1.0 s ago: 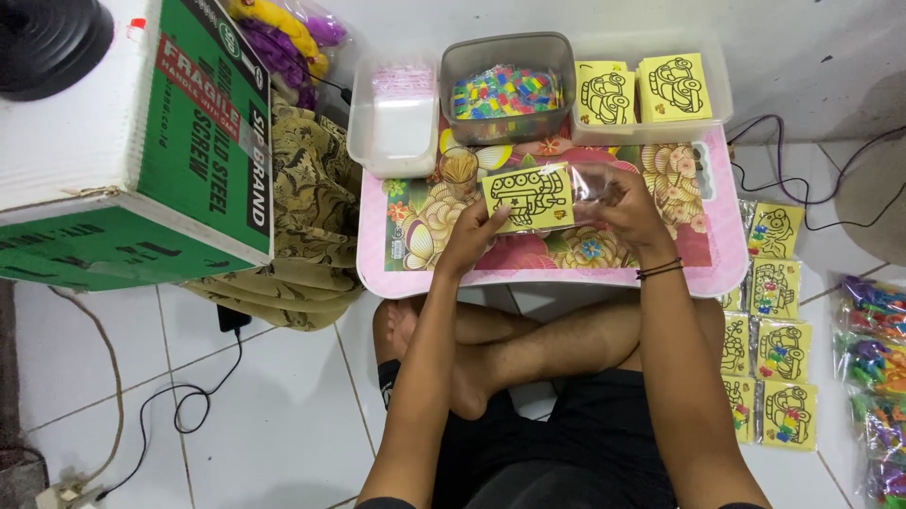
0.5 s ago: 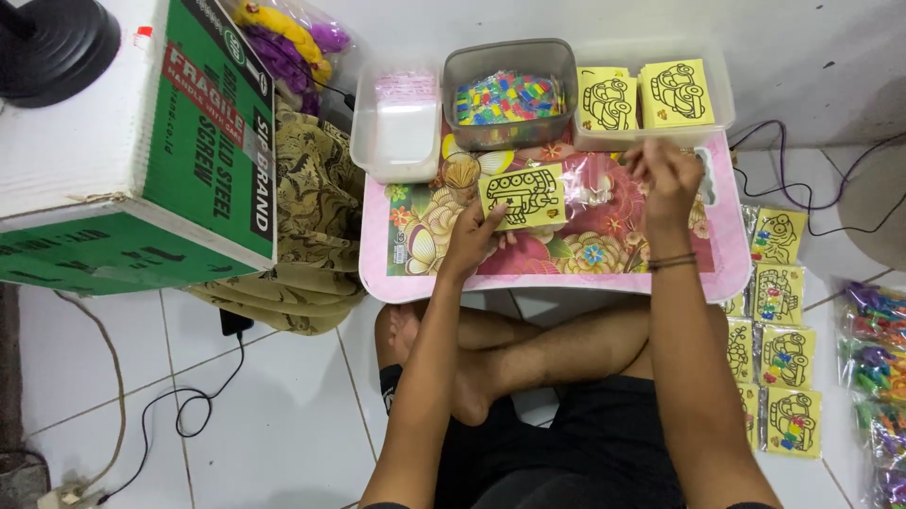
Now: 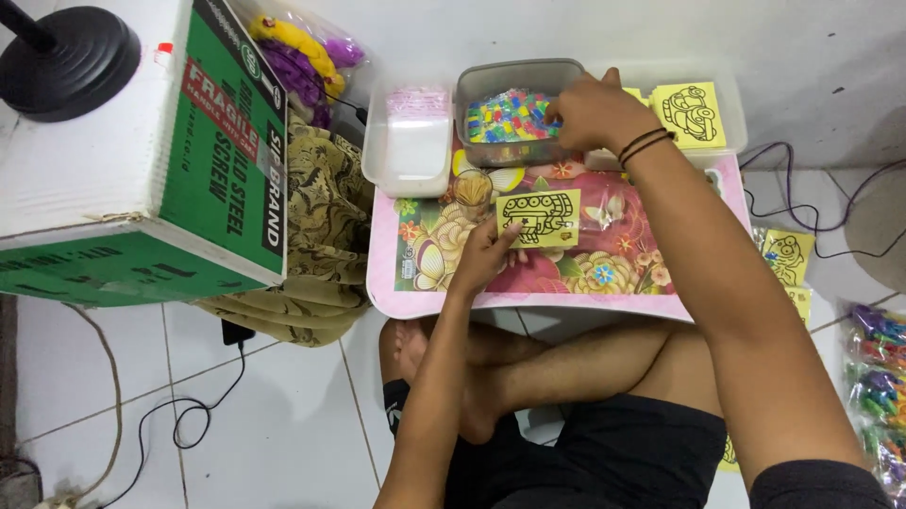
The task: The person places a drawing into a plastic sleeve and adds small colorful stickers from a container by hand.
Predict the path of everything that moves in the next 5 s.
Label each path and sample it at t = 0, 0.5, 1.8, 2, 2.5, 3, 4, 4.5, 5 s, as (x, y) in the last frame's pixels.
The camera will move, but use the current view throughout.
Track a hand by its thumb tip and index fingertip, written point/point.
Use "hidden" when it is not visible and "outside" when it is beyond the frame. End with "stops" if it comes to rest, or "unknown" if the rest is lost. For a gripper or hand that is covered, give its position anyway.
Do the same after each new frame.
yellow drawing card in clear plastic sleeve: (541, 219) (541, 220) (537, 225) (537, 226) (540, 230) (538, 238) (546, 247) (540, 234) (555, 224)
small packet of colorful stickers: hidden hidden (586, 223) (567, 220) (553, 225) (543, 235) (543, 232) (529, 221) (540, 221)
left hand: (519, 227)/(525, 228) (519, 227)/(525, 231) (514, 231)/(516, 239) (516, 231)/(517, 240) (519, 232)/(519, 243) (519, 236)/(514, 251) (525, 242)/(527, 236) (517, 232)/(517, 226) (528, 240)/(526, 243)
right hand: (576, 143)/(555, 123) (566, 161)/(544, 123) (586, 223)/(595, 206) (577, 219)/(591, 201) (552, 226)/(571, 195) (558, 234)/(556, 232) (559, 239)/(563, 232) (625, 196)/(591, 195) (589, 213)/(616, 172)

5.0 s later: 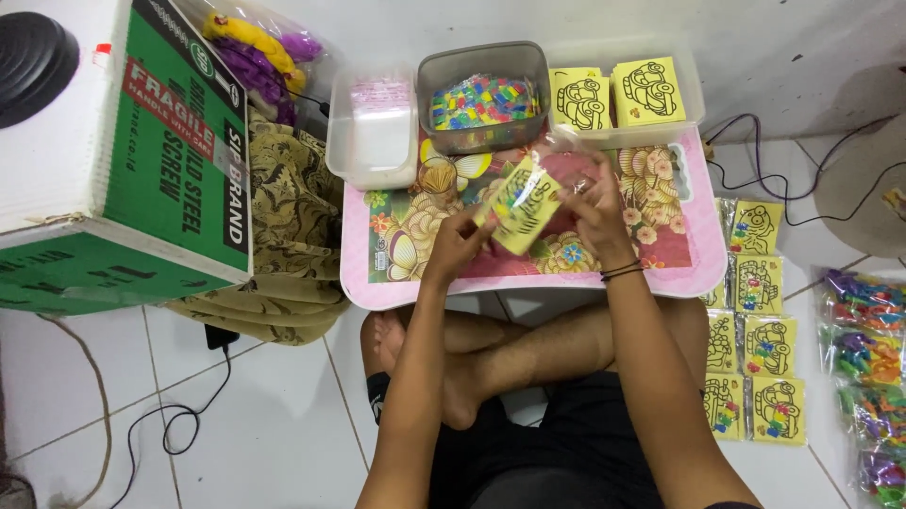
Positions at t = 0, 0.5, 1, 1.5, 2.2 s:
yellow drawing card in clear plastic sleeve: (525, 202) (522, 225) (511, 207) (514, 212) (526, 227)
small packet of colorful stickers: (511, 201) (532, 239) (523, 220) (524, 226) (531, 243)
left hand: (500, 221)/(499, 224) (502, 224)/(497, 210) (490, 213)/(483, 204) (494, 214)/(482, 205) (497, 216)/(498, 215)
right hand: (557, 189)/(581, 146) (548, 194)/(567, 154) (539, 212)/(549, 162) (552, 201)/(555, 163) (544, 206)/(545, 174)

